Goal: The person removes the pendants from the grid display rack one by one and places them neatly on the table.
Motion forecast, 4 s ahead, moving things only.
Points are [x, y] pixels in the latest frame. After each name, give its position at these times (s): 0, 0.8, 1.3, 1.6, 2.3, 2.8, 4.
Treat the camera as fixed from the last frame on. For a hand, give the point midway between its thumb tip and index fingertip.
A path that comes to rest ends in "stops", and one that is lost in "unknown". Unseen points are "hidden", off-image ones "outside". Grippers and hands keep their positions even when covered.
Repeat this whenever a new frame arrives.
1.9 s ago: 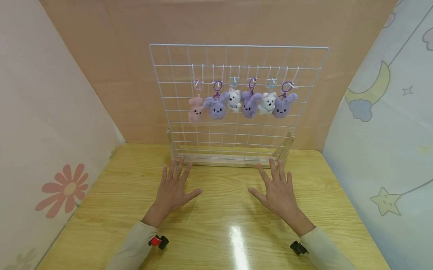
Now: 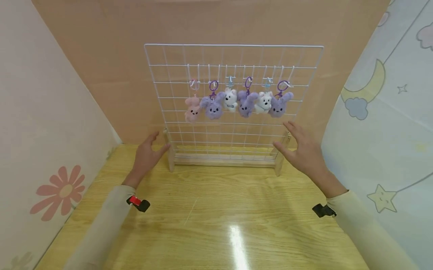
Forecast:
purple plush bunny pendant: [278, 106] [278, 106] [278, 106] [278, 106] [280, 106] [281, 107] [290, 111]
right hand: [284, 132] [294, 93] [293, 85] [292, 85] [293, 84] [296, 85] [307, 88]

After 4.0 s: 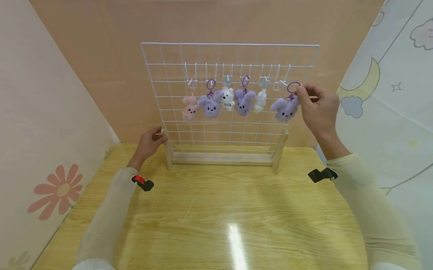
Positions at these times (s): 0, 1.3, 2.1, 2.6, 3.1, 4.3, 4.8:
purple plush bunny pendant: [286, 110] [284, 148] [283, 174] [281, 187] [281, 196] [278, 192] [277, 188]
right hand: [303, 87] [299, 132] [296, 163] [293, 178] [294, 188] [291, 177] [290, 177]

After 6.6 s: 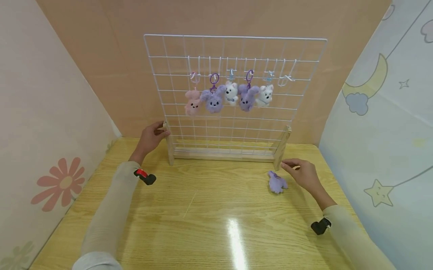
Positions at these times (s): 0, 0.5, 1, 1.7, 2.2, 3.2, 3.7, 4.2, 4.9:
white plush bear pendant: [265, 96] [265, 96] [265, 96] [265, 96] [265, 96] [263, 97] [263, 97] [266, 99] [274, 118]
right hand: [287, 164] [292, 143] [286, 114] [281, 90] [276, 82] [273, 80] [276, 80] [279, 82] [286, 104]

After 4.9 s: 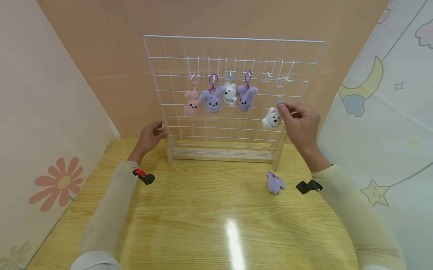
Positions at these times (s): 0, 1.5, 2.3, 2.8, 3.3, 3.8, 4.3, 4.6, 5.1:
white plush bear pendant: [272, 119] [266, 168] [263, 184] [261, 188] [260, 185] [259, 183] stops
right hand: [284, 105] [275, 161] [271, 179] [268, 184] [265, 178] [264, 175] [262, 174] stops

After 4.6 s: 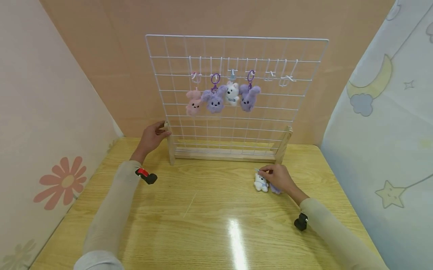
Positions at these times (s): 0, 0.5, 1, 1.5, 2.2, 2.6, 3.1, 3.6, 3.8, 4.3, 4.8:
right hand: [263, 174] [263, 173] [266, 160] [271, 138] [271, 99] [263, 86] [256, 80] stops

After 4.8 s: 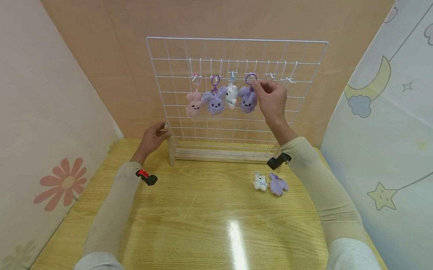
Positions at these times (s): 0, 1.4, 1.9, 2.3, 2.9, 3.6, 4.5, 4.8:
purple plush bunny pendant: [248, 100] [255, 113] [255, 127] [254, 137] [251, 152] [249, 172] [247, 186] [247, 184]
right hand: [257, 81] [267, 95] [267, 112] [265, 123] [261, 141] [257, 162] [252, 177] [251, 176]

